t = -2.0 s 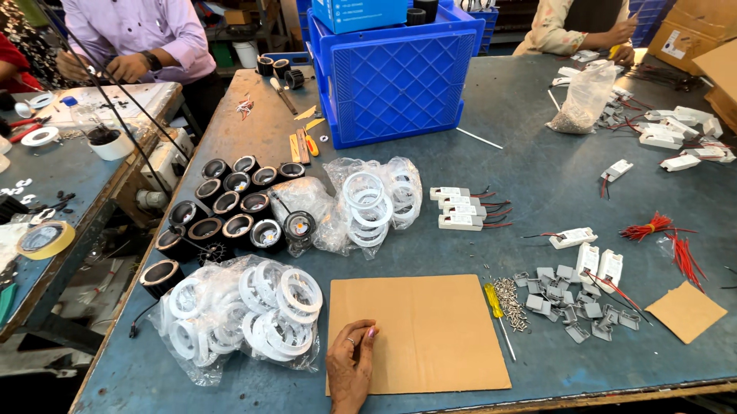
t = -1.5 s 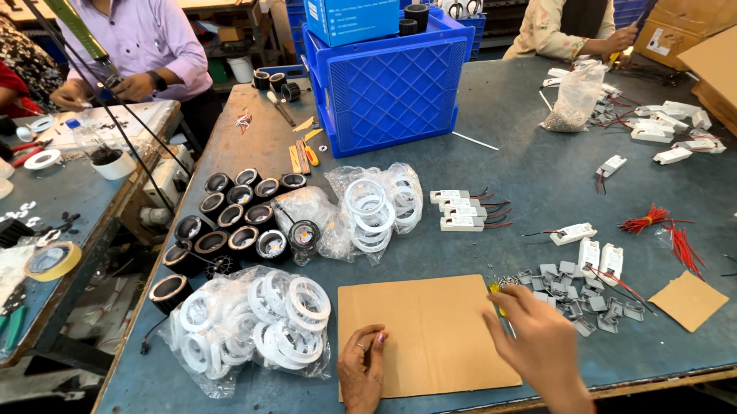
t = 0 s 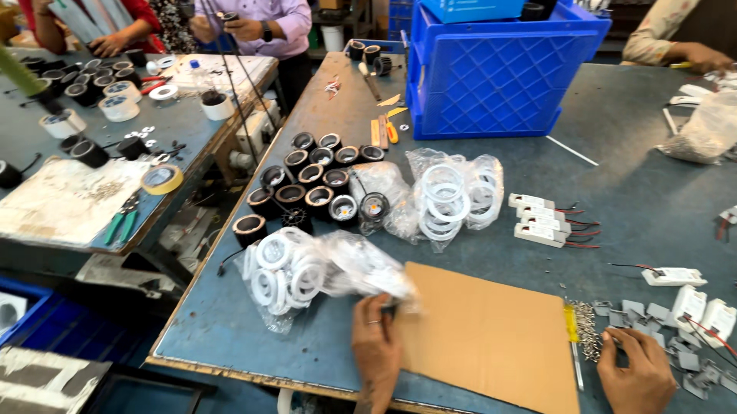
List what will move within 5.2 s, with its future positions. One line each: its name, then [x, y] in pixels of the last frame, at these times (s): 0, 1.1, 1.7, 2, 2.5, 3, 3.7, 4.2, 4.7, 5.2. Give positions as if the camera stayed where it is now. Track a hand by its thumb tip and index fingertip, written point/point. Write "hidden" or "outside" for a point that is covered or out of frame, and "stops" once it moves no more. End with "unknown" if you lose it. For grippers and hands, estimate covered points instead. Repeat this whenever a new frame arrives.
clear plastic bag of white rings: [363, 268] [374, 281] [378, 269] [375, 263] [377, 262] [370, 259] stops
clear plastic bag of white rings: [280, 276] [280, 276] [280, 276] [280, 276] [280, 276] [283, 268] [294, 310] [385, 327] [404, 334] [423, 330]
left hand: [390, 316]/[381, 295] [376, 310]/[334, 301] [391, 306]/[352, 280] [374, 291]/[339, 269] [369, 297]/[351, 281] [315, 294]/[286, 255] [255, 328]/[271, 312] [359, 341]/[352, 303] [396, 373]/[394, 326] [446, 388]/[428, 342]
right hand: [611, 337]/[612, 335] [414, 337]/[425, 296] [412, 353]/[414, 316] [412, 355]/[414, 318] [415, 353]/[417, 320] [417, 356]/[420, 323] [419, 351]/[422, 320] [443, 338]/[447, 317] [457, 341]/[452, 321] [454, 357]/[461, 327]

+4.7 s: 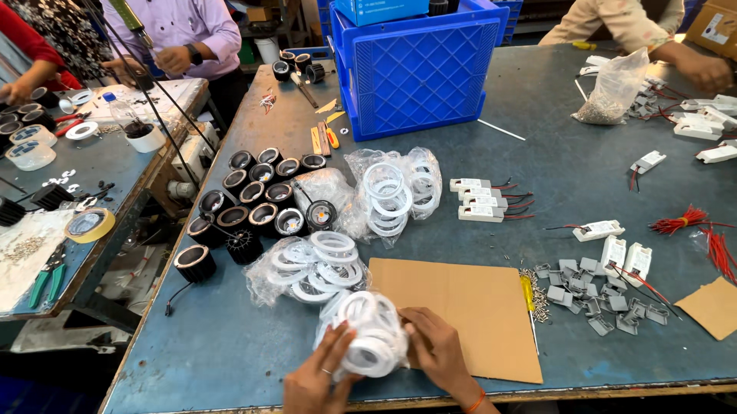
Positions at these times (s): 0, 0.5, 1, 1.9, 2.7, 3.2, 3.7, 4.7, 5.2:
clear plastic bag of white rings: [363, 335] [379, 325] [375, 330] [383, 333] [387, 339] [386, 339] [388, 331] [380, 324] [378, 332]
left hand: [358, 375]/[348, 329] [409, 378]/[384, 338] [375, 389]/[364, 372] [401, 382]/[379, 348] [407, 386]/[391, 361] [408, 382]/[385, 356] [383, 373]/[369, 339] [394, 355]/[388, 356] [421, 389]/[420, 374]
right hand: [411, 331]/[405, 312] [409, 346]/[411, 317] [423, 341]/[421, 336] [437, 343]/[434, 336] [443, 330]/[439, 323] [444, 329]/[440, 324] [439, 323]/[431, 310] [453, 312]/[451, 300] [440, 352]/[435, 336]

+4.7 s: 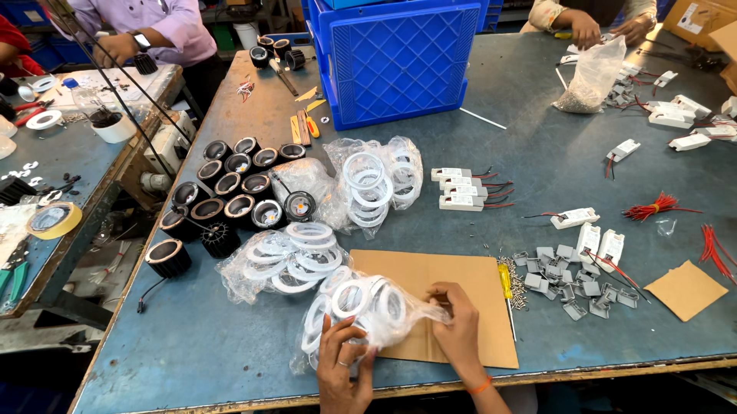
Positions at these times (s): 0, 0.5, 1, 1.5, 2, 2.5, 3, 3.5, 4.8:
clear plastic bag of white rings: [360, 319] [358, 327] [361, 324] [369, 314] [378, 312] [408, 280] [349, 281] [368, 268] [247, 327]
left hand: [375, 349]/[368, 351] [403, 382]/[401, 368] [383, 349]/[391, 304] [397, 363]/[394, 341] [318, 307]/[314, 314] [357, 235]/[354, 240] [272, 264]/[276, 270] [363, 198]/[353, 205] [162, 340]/[166, 352]
right hand: [435, 304]/[432, 292] [421, 345]/[417, 329] [429, 355]/[418, 339] [444, 299]/[439, 289] [415, 321]/[420, 292] [419, 308]/[439, 259] [424, 293]/[439, 255] [413, 308]/[425, 266] [354, 330]/[344, 302]

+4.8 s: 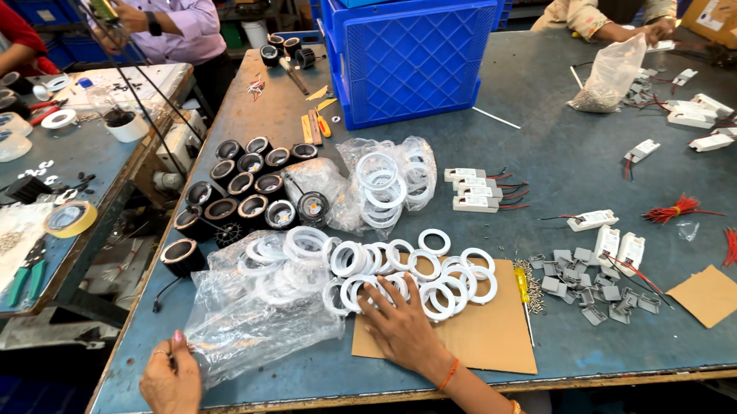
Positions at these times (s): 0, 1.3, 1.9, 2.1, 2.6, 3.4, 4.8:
clear plastic bag of white rings: [263, 322] [245, 354] [269, 340] [269, 341] [268, 343] [258, 351] [259, 353]
small bunch of white plastic rings: [349, 296] [323, 308] [228, 379] stops
small bunch of white plastic rings: [349, 259] [349, 259] [337, 256] [340, 262] [344, 257] [303, 307] hidden
small bunch of white plastic rings: hidden hidden hidden hidden hidden [350, 261] [354, 246]
left hand: [181, 334]/[184, 345] [323, 328]/[319, 325] [278, 334]/[280, 334] [287, 334]/[289, 334] [289, 333]/[292, 333] [288, 323]/[292, 324] [292, 325]/[296, 328]
right hand: [369, 327]/[359, 299] [331, 311]/[332, 317] [342, 257]/[333, 254] [359, 273]/[309, 247] [353, 254]/[341, 244] [299, 303]/[294, 289] [366, 257]/[364, 247]

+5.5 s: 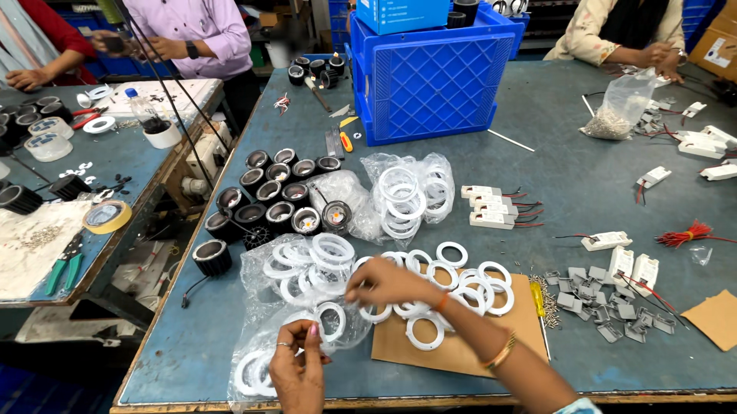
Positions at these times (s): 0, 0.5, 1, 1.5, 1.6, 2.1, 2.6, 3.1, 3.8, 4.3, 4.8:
small bunch of white plastic rings: [365, 269] [372, 271] [375, 267] [323, 316] hidden hidden hidden hidden hidden hidden hidden
small bunch of white plastic rings: [409, 301] [409, 301] [409, 301] [409, 301] [410, 300] [412, 299] [404, 286] [333, 327] hidden hidden hidden
small bunch of white plastic rings: hidden hidden hidden [393, 267] [393, 267] [393, 267] [393, 267] [393, 267] [393, 267] [378, 270] [371, 271]
right hand: [353, 296]/[351, 296] [386, 270]/[389, 270] [385, 258]/[386, 257] [325, 328]/[325, 319] [342, 305]/[339, 302] [427, 311]/[416, 305] [420, 295]/[409, 285] [337, 309]/[334, 319] [402, 269]/[406, 261] [404, 280]/[384, 258] [380, 289]/[360, 268]

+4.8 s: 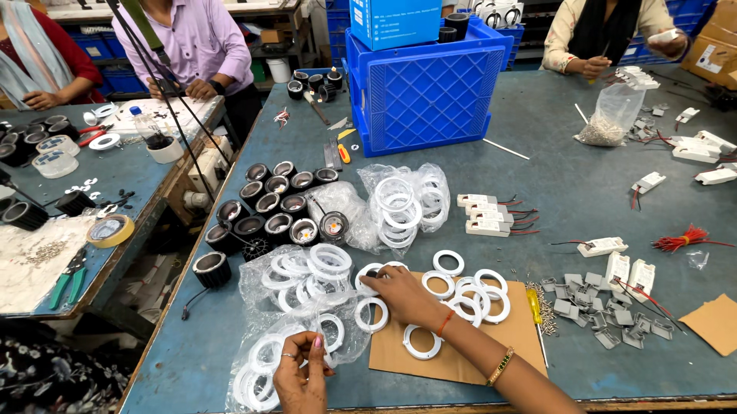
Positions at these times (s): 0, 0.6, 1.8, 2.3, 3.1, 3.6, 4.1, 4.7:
small bunch of white plastic rings: [372, 279] [372, 299] hidden hidden hidden hidden hidden hidden
small bunch of white plastic rings: hidden hidden [437, 285] [437, 285] [437, 285] [437, 284] [439, 271] [311, 321]
right hand: [381, 297]/[361, 276] [382, 287]/[367, 268] [374, 306]/[371, 278] [377, 307]/[351, 270] [363, 307]/[351, 299] [448, 316]/[424, 279] [439, 278]/[424, 248] [321, 323]/[307, 307]

